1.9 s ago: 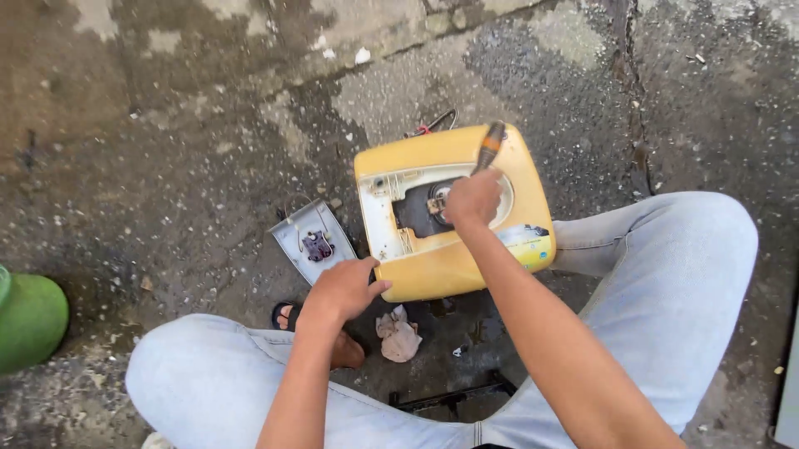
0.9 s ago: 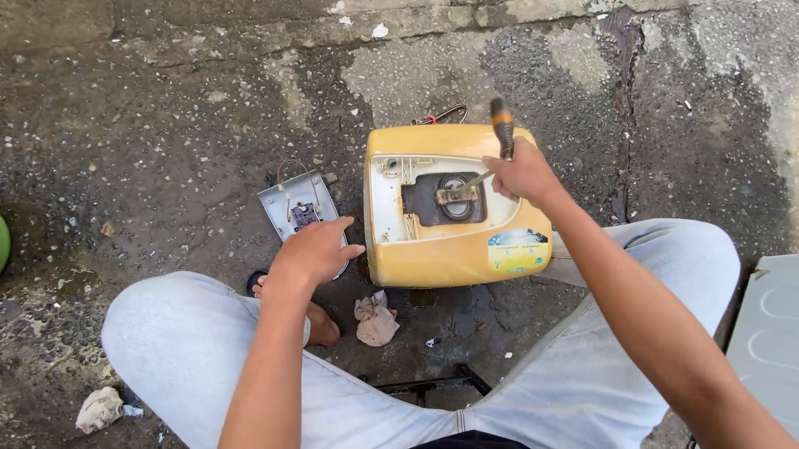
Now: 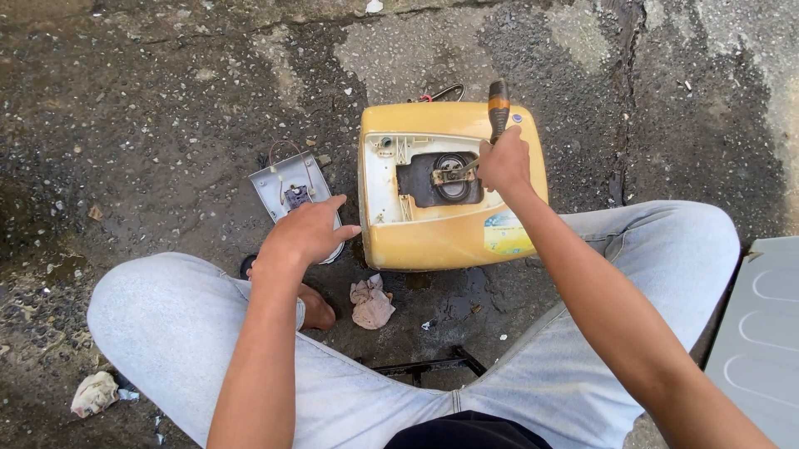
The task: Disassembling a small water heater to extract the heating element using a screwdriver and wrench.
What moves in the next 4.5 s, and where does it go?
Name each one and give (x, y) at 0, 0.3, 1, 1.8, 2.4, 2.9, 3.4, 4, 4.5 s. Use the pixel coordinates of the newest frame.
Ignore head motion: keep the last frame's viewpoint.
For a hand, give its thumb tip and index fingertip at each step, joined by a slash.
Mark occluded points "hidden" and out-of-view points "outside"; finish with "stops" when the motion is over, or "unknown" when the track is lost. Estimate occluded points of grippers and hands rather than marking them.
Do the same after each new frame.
black and orange screwdriver: (498, 120) (502, 121) (468, 114) (487, 116) (497, 127) (479, 124) (465, 127) (510, 122) (493, 116)
left hand: (349, 231)/(338, 200) (349, 230)/(340, 201) (347, 243)/(350, 227) (333, 229)/(338, 203) (343, 232)/(334, 210) (344, 234)/(334, 210) (342, 229)/(333, 206) (350, 232)/(340, 207) (351, 232)/(340, 207)
right hand: (489, 142)/(498, 147) (489, 147)/(496, 152) (469, 148)/(480, 137) (483, 147)/(495, 148) (489, 153)/(502, 154) (481, 156)/(493, 148) (476, 153)/(486, 146) (495, 146)/(504, 154) (486, 141)/(498, 137)

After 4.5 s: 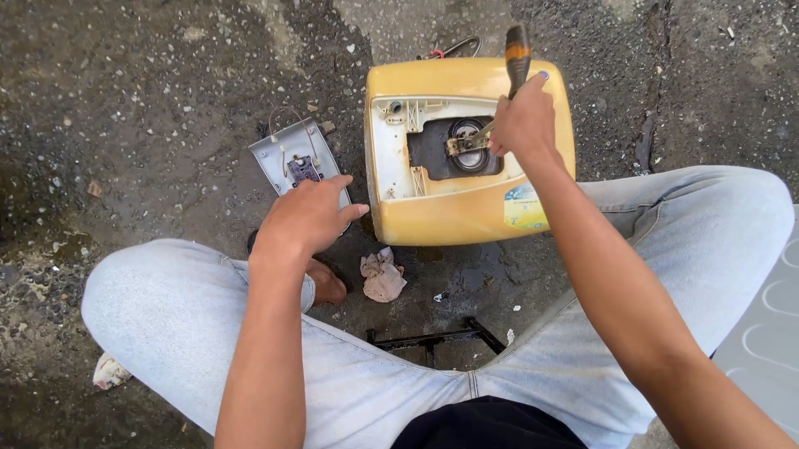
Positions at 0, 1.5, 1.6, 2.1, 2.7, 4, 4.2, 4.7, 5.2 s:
black and orange screwdriver: (517, 70) (468, 97) (463, 93) (502, 105) (489, 132) (497, 126) (498, 125) (510, 104) (522, 73)
metal wrench: (481, 133) (481, 127) (478, 126) (481, 165) (473, 179) (472, 168) (474, 167) (470, 155) (485, 132)
left hand: (356, 211)/(343, 182) (356, 210)/(345, 178) (359, 213)/(349, 181) (446, 198)/(443, 155) (439, 186)/(450, 178) (449, 174)/(440, 175) (441, 172)/(441, 175) (445, 161)/(433, 136) (409, 162)/(403, 126)
right hand: (507, 101)/(521, 96) (498, 110)/(502, 100) (497, 111)/(497, 95) (495, 127)/(500, 135) (495, 131)/(485, 164) (509, 124)/(485, 153) (507, 125)/(489, 155) (511, 112)/(502, 139) (520, 86)/(520, 108)

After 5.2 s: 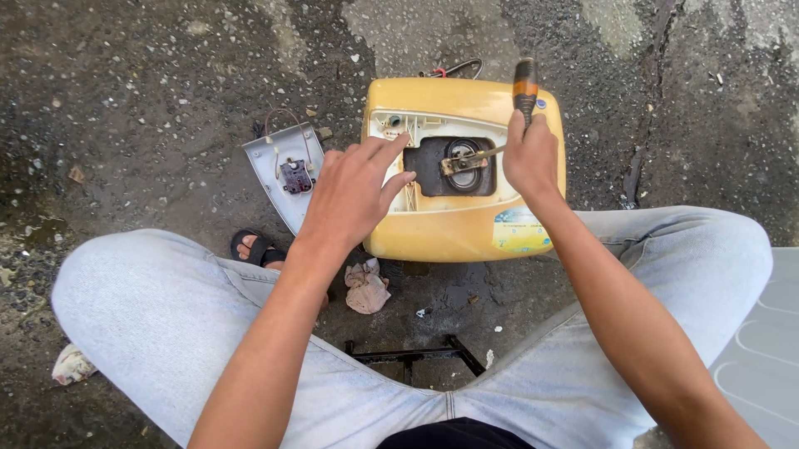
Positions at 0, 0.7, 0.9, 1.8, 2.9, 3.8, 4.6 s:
black and orange screwdriver: (524, 101) (523, 96) (520, 98) (460, 123) (536, 110) (507, 105) (491, 98)
left hand: (406, 176)/(404, 139) (396, 182)/(400, 138) (396, 182)/(399, 140) (397, 179)/(393, 144) (389, 195)/(391, 170) stops
right hand: (521, 113)/(518, 134) (520, 108)/(515, 130) (515, 109)/(513, 131) (477, 142)/(493, 124) (523, 121)/(519, 137) (500, 116)/(494, 133) (485, 118)/(505, 124)

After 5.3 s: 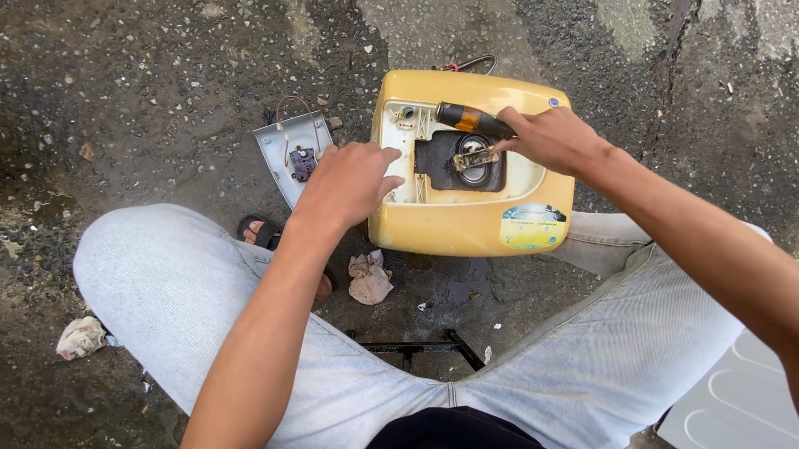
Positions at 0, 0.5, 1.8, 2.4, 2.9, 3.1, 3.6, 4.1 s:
black and orange screwdriver: (482, 123) (535, 89) (530, 97) (520, 95) (509, 82) (482, 95) (469, 132) (507, 90)
metal wrench: (484, 152) (499, 149) (494, 149) (493, 145) (489, 145) (485, 148) (485, 147) (505, 146)
right hand: (497, 148)/(512, 127) (523, 100)/(536, 121) (533, 101)/(521, 127) (522, 102)/(510, 127) (511, 101)/(504, 135) (484, 112)/(510, 125) (492, 153)/(511, 127) (513, 117)/(535, 111)

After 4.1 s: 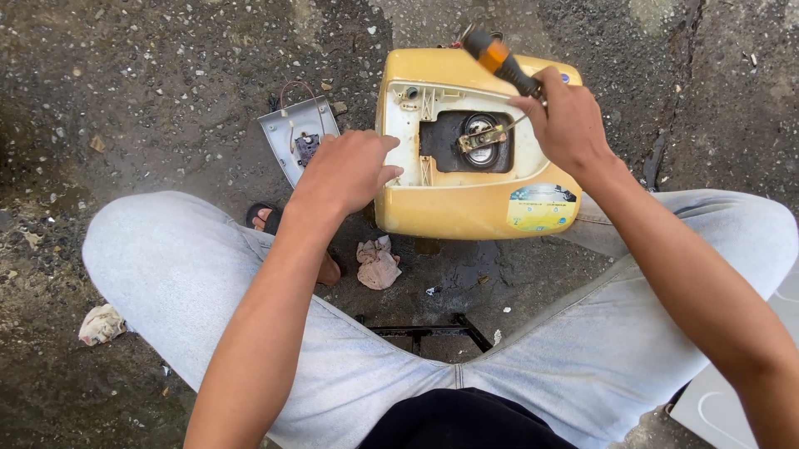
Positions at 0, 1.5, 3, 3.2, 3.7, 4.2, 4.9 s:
black and orange screwdriver: (507, 69) (530, 58) (525, 57) (526, 60) (530, 59) (460, 96) (538, 57)
metal wrench: (507, 127) (502, 123) (503, 125) (500, 126) (495, 126) (490, 127) (507, 124)
left hand: (390, 171)/(388, 148) (385, 177)/(380, 160) (381, 181)/(385, 152) (380, 181)/(384, 152) (380, 182)/(381, 153) (379, 187)/(378, 155) (375, 183)/(370, 154)
right hand: (514, 97)/(536, 89) (523, 84)/(544, 91) (518, 84)/(543, 85) (514, 86)/(541, 89) (517, 82)/(543, 85) (490, 107)/(502, 94) (531, 83)/(559, 80)

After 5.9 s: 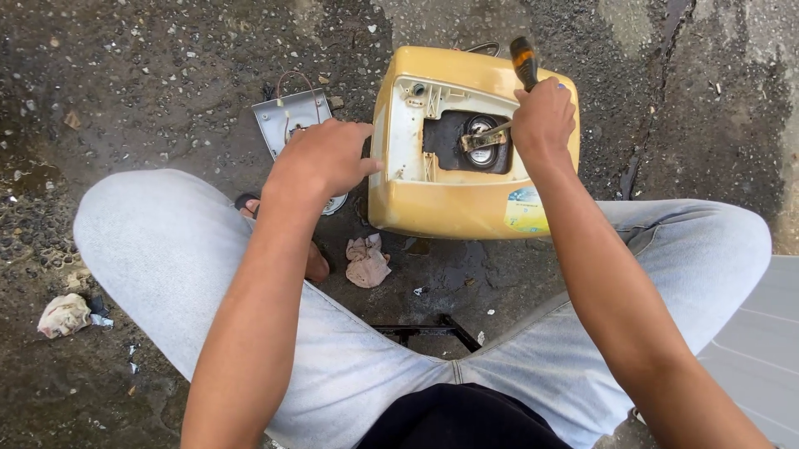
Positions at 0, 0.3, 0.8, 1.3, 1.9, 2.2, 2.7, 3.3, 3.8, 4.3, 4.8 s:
black and orange screwdriver: (526, 69) (525, 66) (527, 66) (529, 73) (530, 75) (482, 72) (462, 108) (528, 77) (522, 78) (514, 82) (552, 78)
metal wrench: (496, 130) (494, 130) (495, 129) (497, 132) (496, 135) (489, 136) (489, 131) (498, 139) (489, 143) (489, 145) (515, 135)
yellow water heater: (474, 142) (472, 143) (470, 141) (470, 142) (470, 144) (472, 146) (474, 148) (480, 159) stops
left hand: (369, 166)/(369, 148) (369, 167)/(356, 152) (370, 166)/(357, 155) (370, 167)/(357, 154) (371, 169)/(358, 158) (374, 172)/(363, 156) (372, 173)/(365, 141) (374, 176)/(367, 144) (374, 180)/(367, 147) (400, 177)/(393, 148) (458, 168)/(454, 140)
right hand: (523, 94)/(536, 100) (524, 89)/(540, 94) (526, 90)/(541, 93) (526, 98)/(542, 104) (527, 99)/(541, 103) (490, 98)/(515, 92) (498, 120)/(503, 95) (525, 101)/(541, 110) (515, 101)/(532, 111) (509, 106)/(527, 119) (548, 101)/(554, 117)

